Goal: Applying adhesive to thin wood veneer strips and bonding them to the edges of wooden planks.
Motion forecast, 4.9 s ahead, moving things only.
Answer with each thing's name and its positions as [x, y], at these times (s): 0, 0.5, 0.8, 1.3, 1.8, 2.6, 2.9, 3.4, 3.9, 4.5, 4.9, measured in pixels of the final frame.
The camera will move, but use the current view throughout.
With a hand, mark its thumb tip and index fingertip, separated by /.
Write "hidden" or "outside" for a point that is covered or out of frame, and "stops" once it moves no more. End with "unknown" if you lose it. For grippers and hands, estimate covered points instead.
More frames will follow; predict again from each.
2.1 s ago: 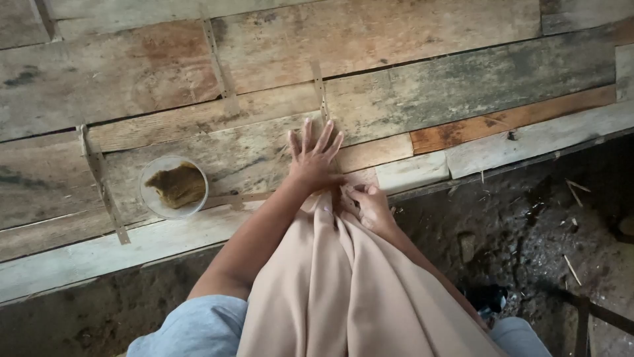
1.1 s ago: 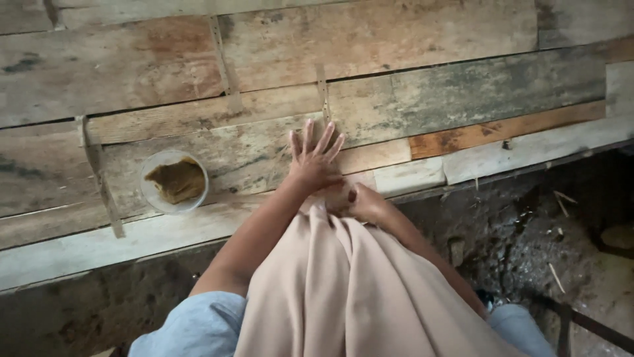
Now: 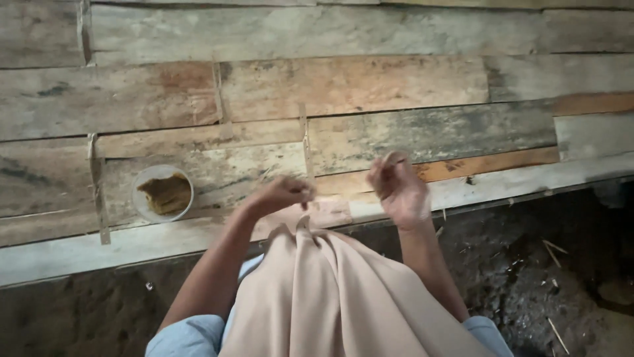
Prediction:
long thin tan adhesive strip: [341, 184] [359, 164] [371, 155] [367, 146] [252, 121] [252, 103] [251, 101] [251, 100] [250, 98] [256, 120] [256, 117]
left hand: [310, 195]/[315, 196] [294, 195]/[300, 184] [299, 182]/[306, 152] [366, 158]/[366, 153] [195, 44]/[188, 14] [281, 119]/[285, 87] [282, 119]/[285, 86] [285, 112]/[285, 85] [304, 117]/[286, 82] [310, 133]/[292, 102] [311, 125]/[291, 100]
right hand: [398, 162]/[392, 159] [431, 152]/[436, 135] [422, 148]/[425, 131] [390, 143]/[393, 128] [382, 82]/[390, 56] [300, 111]/[315, 88] [302, 117]/[317, 77] [299, 108]/[316, 66] [306, 143]/[315, 99] [306, 156]/[318, 116] [309, 178]/[321, 138]

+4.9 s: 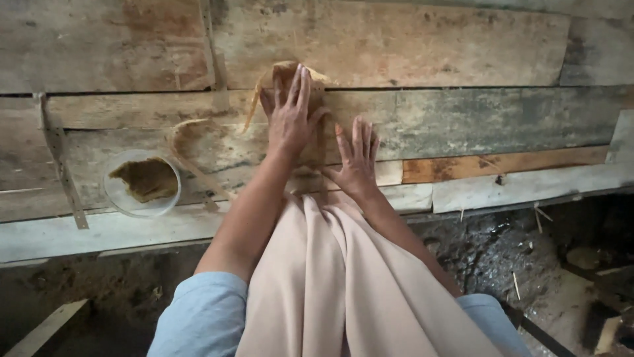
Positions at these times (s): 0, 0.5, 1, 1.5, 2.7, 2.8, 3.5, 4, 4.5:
left hand: [327, 108]/[305, 71] [326, 108]/[305, 71] [296, 104]/[294, 70] [303, 101]/[298, 66] [304, 99]/[297, 66] [305, 98]/[299, 65] [305, 102]/[301, 67] [316, 105]/[303, 67] [320, 105]/[302, 69]
right hand: [316, 170]/[338, 126] [315, 197]/[339, 151] [328, 130]/[348, 87] [320, 95]/[336, 54] [318, 93]/[341, 46] [314, 92]/[340, 53] [317, 106]/[337, 68] [315, 132]/[337, 86] [324, 177]/[335, 131]

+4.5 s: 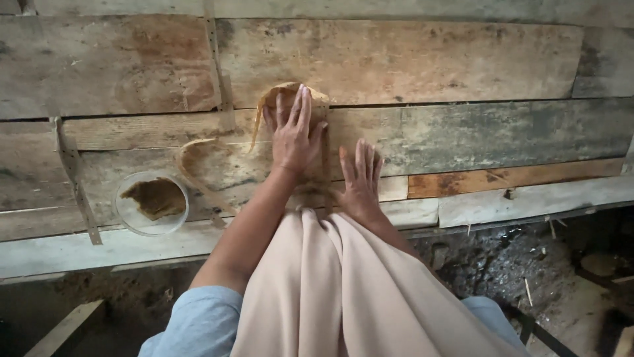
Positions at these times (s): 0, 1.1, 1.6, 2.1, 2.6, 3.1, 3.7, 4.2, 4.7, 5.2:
clear plastic cup with brown sponge: [152, 200] [152, 200] [152, 200] [152, 200] [152, 200] [152, 200] [152, 200] [152, 200] [170, 184] [323, 157]
long thin tan adhesive strip: [260, 109] [251, 107] [251, 104] [252, 108] [256, 109] [319, 165] [316, 237] [246, 285] [183, 327] [276, 295]
left hand: [326, 124]/[308, 91] [297, 127]/[292, 88] [295, 122]/[291, 85] [297, 136]/[292, 91] [294, 128]/[295, 95] [324, 195]/[314, 172] [315, 254]/[308, 231] [238, 331]/[234, 319] [187, 328]/[188, 321] [276, 303]/[278, 297]
right hand: [329, 193]/[341, 149] [293, 45]/[298, 14] [311, 90]/[330, 40] [322, 146]/[339, 102] [328, 205]/[341, 164] [356, 221]/[365, 198] [328, 257]/[327, 251] [258, 254]/[247, 238] [194, 191]/[198, 170] [336, 177]/[353, 167]

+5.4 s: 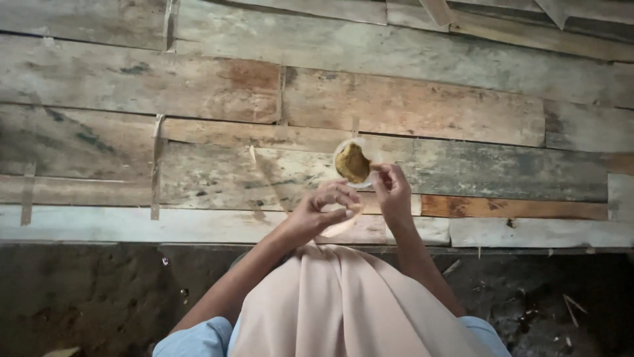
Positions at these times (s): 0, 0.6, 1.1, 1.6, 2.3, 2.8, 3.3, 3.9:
long thin tan adhesive strip: [340, 226] [385, 188] [367, 198] [390, 161] [363, 162] [346, 165] [345, 163] [370, 153]
left hand: [356, 215]/[357, 208] [377, 198]/[381, 184] [354, 177]/[366, 175] [382, 190]/[384, 179] [343, 187]/[343, 192] [343, 174]/[345, 182] [346, 163]/[339, 172] [348, 168]/[346, 178]
right hand: [373, 173]/[374, 166] [378, 190]/[382, 180] [369, 192]/[366, 192] [418, 134]/[418, 131] [444, 114]/[455, 112] [345, 194]/[343, 170] [344, 189]/[344, 163] [418, 144]/[418, 118]

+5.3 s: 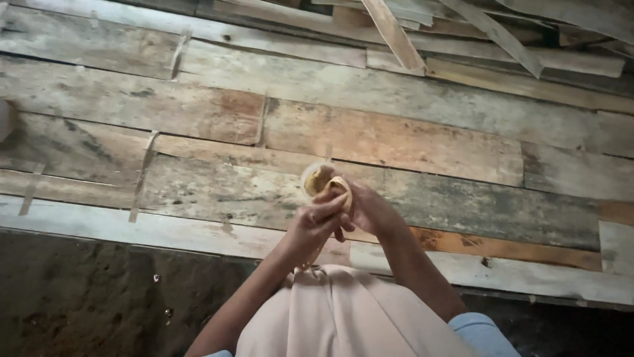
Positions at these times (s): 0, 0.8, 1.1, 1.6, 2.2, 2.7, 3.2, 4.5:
long thin tan adhesive strip: [343, 193] [367, 258] [366, 264] [393, 283] [396, 255] [394, 242] [392, 240] [397, 246]
left hand: [347, 215]/[349, 194] [362, 240]/[379, 225] [360, 207]/[362, 206] [400, 249]/[399, 246] [399, 228]/[394, 225] [396, 215]/[393, 216] [392, 216]/[388, 213] [397, 241]/[398, 218]
right hand: [348, 174]/[335, 171] [396, 210]/[404, 187] [366, 250]/[370, 235] [389, 270]/[396, 251] [397, 263]/[392, 266] [392, 252]/[387, 258] [391, 252]/[386, 257] [391, 251]/[391, 264]

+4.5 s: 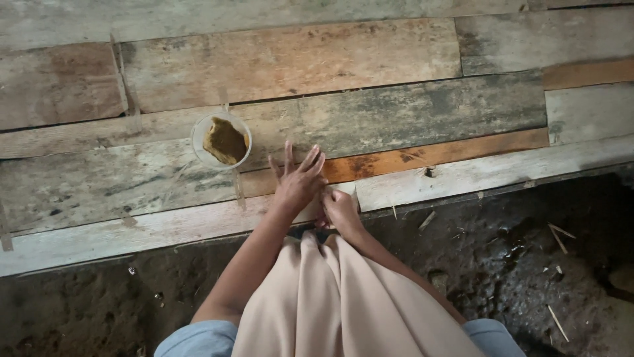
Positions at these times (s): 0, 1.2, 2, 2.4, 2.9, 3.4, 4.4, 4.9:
long thin tan adhesive strip: [326, 188] [323, 189] [387, 180] [381, 171] [374, 160] [381, 178] [351, 162] [350, 158]
left hand: [327, 182]/[323, 156] [325, 196]/[322, 156] [323, 196]/[308, 147] [322, 196]/[310, 147] [325, 201]/[311, 148] [319, 190]/[312, 148] [294, 175]/[285, 151] [296, 175]/[285, 151]
right hand: [319, 196]/[321, 211] [324, 202]/[324, 215] [321, 174]/[339, 145] [317, 158]/[335, 134] [317, 170]/[334, 142] [321, 194]/[338, 166] [289, 145]/[295, 130] [290, 142]/[297, 129]

